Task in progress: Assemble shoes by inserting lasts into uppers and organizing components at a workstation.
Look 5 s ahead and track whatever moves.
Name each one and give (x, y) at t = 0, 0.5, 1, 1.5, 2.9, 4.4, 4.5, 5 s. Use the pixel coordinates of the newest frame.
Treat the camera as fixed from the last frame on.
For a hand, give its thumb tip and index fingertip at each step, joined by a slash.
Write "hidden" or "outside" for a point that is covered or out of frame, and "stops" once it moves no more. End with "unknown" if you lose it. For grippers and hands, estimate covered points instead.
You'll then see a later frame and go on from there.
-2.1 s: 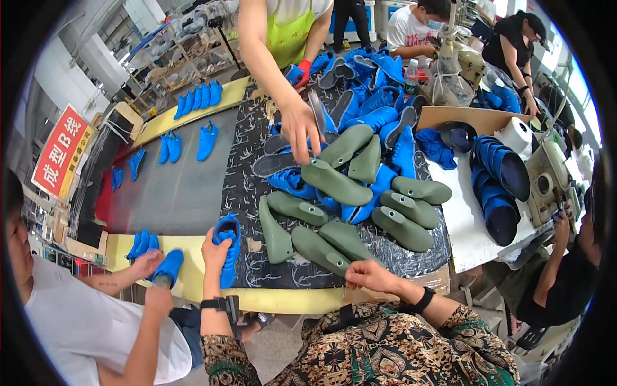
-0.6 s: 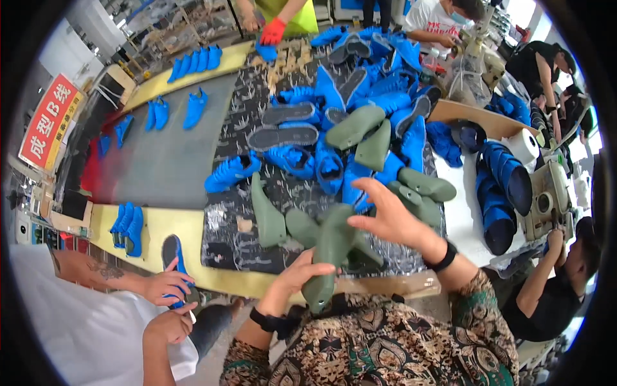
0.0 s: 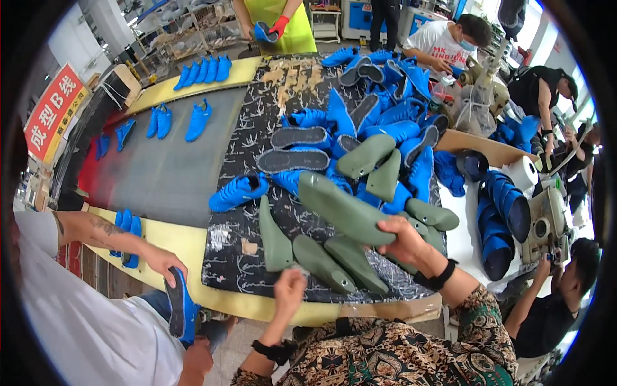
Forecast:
green shoe last: (344, 209) (307, 82) stops
green shoe last: (274, 238) (274, 238) (274, 238) (274, 238) (265, 225) (349, 191) (356, 165) (359, 84)
green shoe last: (322, 263) (322, 263) (311, 257) (292, 259) (292, 259) (293, 252) (293, 252) (302, 245)
green shoe last: (356, 264) (356, 264) (349, 256) (362, 314) (318, 269) stops
green shoe last: (407, 250) (407, 250) (407, 250) (407, 250) (371, 251) (325, 88) stops
left hand: (303, 279)/(300, 272) (353, 279)/(345, 261) (328, 289)/(330, 270) (371, 329)/(381, 308) (273, 260)/(265, 226) (302, 275)/(292, 258) (307, 280)/(298, 265) (316, 288)/(307, 277)
right hand: (381, 221)/(368, 225) (315, 141)/(313, 148) (366, 288)/(375, 279) (397, 307)/(390, 299) (401, 272)/(388, 273) (393, 204)/(379, 207) (393, 179)/(380, 179) (331, 253)/(329, 252)

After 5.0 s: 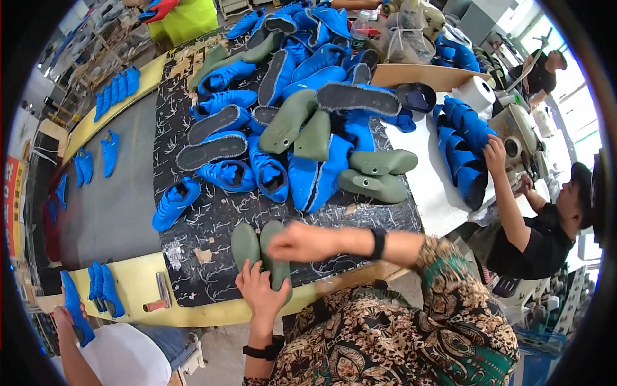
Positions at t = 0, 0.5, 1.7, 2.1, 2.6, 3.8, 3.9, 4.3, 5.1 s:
green shoe last: (246, 249) (256, 253) (143, 349) stops
green shoe last: (277, 262) (276, 260) (275, 254) (256, 257) (191, 274) stops
green shoe last: (372, 185) (372, 185) (341, 253) (286, 255) (206, 249) (208, 254) stops
green shoe last: (383, 162) (383, 162) (362, 208) (356, 221) (331, 236) (253, 64) stops
green shoe last: (288, 121) (288, 121) (288, 121) (288, 121) (288, 121) (288, 121) (288, 121) (294, 114) (250, 268)
green shoe last: (313, 136) (313, 136) (313, 136) (313, 136) (313, 136) (317, 138) (312, 139) (308, 138) (318, 256)
left hand: (282, 282)/(269, 274) (277, 280)/(266, 278) (310, 273)/(302, 266) (278, 282)/(267, 285) (226, 272)/(210, 269) (276, 197)/(266, 178) (284, 172)/(273, 144) (284, 145)/(275, 115) (257, 294)/(240, 275)
right hand: (276, 250)/(275, 248) (392, 180)/(386, 157) (388, 204)/(392, 191) (381, 230)/(380, 224) (367, 242)/(359, 241) (323, 124)/(332, 129) (316, 127)/(329, 131) (306, 122)/(318, 131) (319, 233)/(300, 255)

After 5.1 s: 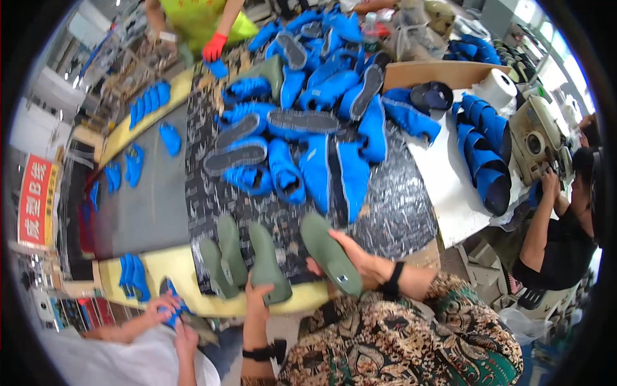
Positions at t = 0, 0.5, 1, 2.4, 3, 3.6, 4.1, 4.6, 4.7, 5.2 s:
green shoe last: (267, 261) (268, 245) (249, 243) (247, 248) stops
green shoe last: (330, 253) (299, 242) (271, 243) stops
left hand: (272, 286)/(259, 267) (290, 265)/(267, 255) (254, 272)/(236, 266) (308, 246)/(305, 237) (291, 222)/(284, 213) (370, 356)/(376, 352) outside outside outside outside
right hand: (331, 230)/(313, 251) (319, 262)/(328, 257) (282, 277)/(287, 271) (355, 261)/(356, 261) (375, 361)/(372, 360) (415, 365)/(413, 363) (429, 366)/(427, 365) (422, 359)/(424, 359) (422, 359)/(423, 360) (418, 374)/(416, 376)

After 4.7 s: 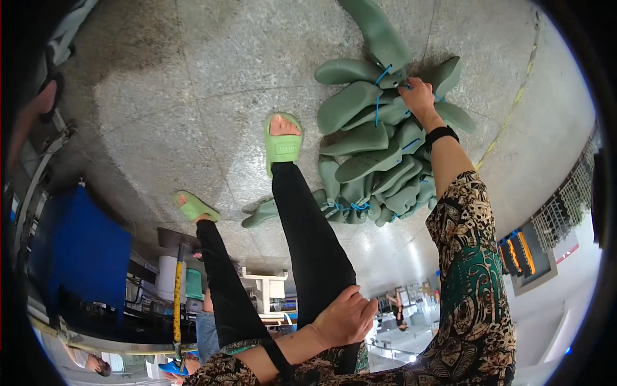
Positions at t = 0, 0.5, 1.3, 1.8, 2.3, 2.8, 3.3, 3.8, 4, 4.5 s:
bundle of green lasts tied with blue cord: (388, 87) (393, 144) outside hidden (94, 363) (89, 346) (86, 356) (84, 348) stops
left hand: (371, 319)/(376, 304) (351, 305)/(358, 297) (219, 379)/(181, 359) unknown
right hand: (401, 87)/(410, 80) (396, 183)/(402, 183) outside unknown

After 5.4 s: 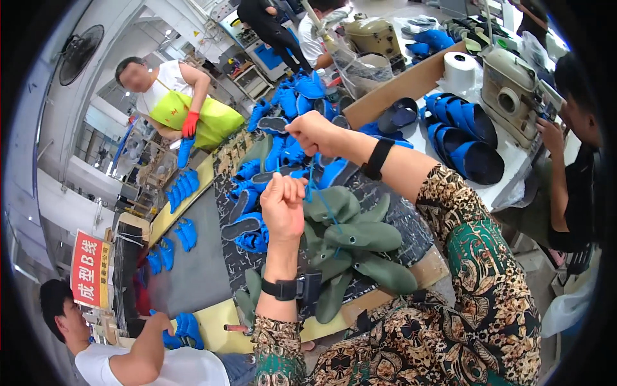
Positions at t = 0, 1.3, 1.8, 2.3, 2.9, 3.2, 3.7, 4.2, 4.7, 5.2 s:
bundle of green lasts tied with blue cord: (349, 246) (337, 237) (334, 232) (333, 227) (333, 235) (333, 237) (327, 239) (326, 234) (327, 241) (340, 239)
green shoe last: hidden hidden (296, 224) (296, 224) (261, 226) (280, 246) (272, 259) stops
left hand: (272, 172)/(283, 197) (329, 262)/(303, 251) (323, 260)/(309, 253) (319, 252)/(307, 236) (271, 231)/(264, 224) (306, 267)/(297, 253) (323, 269)/(318, 263) (298, 270)/(301, 277) (270, 322)/(288, 332) (329, 334)/(322, 327)
right hand: (285, 127)/(302, 133) (296, 162)/(311, 171) (398, 144)/(400, 147) (335, 241)/(335, 229) (339, 253)/(338, 246) (316, 251)/(324, 256) (326, 260)/(339, 260) (351, 262)/(344, 238) (337, 228)/(332, 219) (353, 221)/(363, 222)

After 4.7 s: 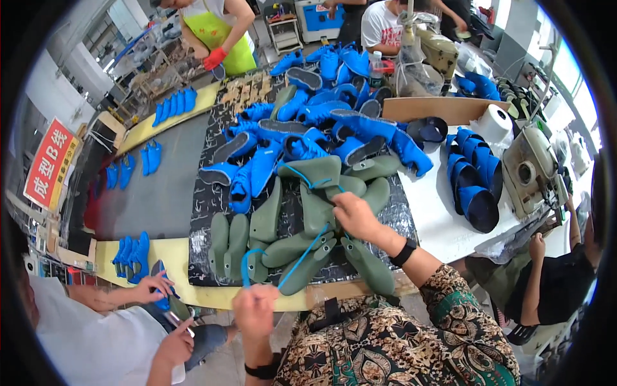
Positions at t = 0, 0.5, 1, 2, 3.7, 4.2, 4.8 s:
bundle of green lasts tied with blue cord: (330, 220) (329, 222) (325, 221) (312, 223) (309, 151) (317, 190) (299, 180)
left hand: (244, 290)/(259, 307) (292, 317)/(286, 307) (355, 263)/(345, 243) (292, 247)/(286, 236) (311, 81)/(311, 80) (319, 154)/(324, 159) (309, 79)/(302, 111)
right hand: (337, 210)/(335, 198) (351, 209)/(358, 214) (349, 209)/(359, 205) (337, 177)/(336, 167) (318, 20)/(310, 23) (308, 69)/(302, 69) outside

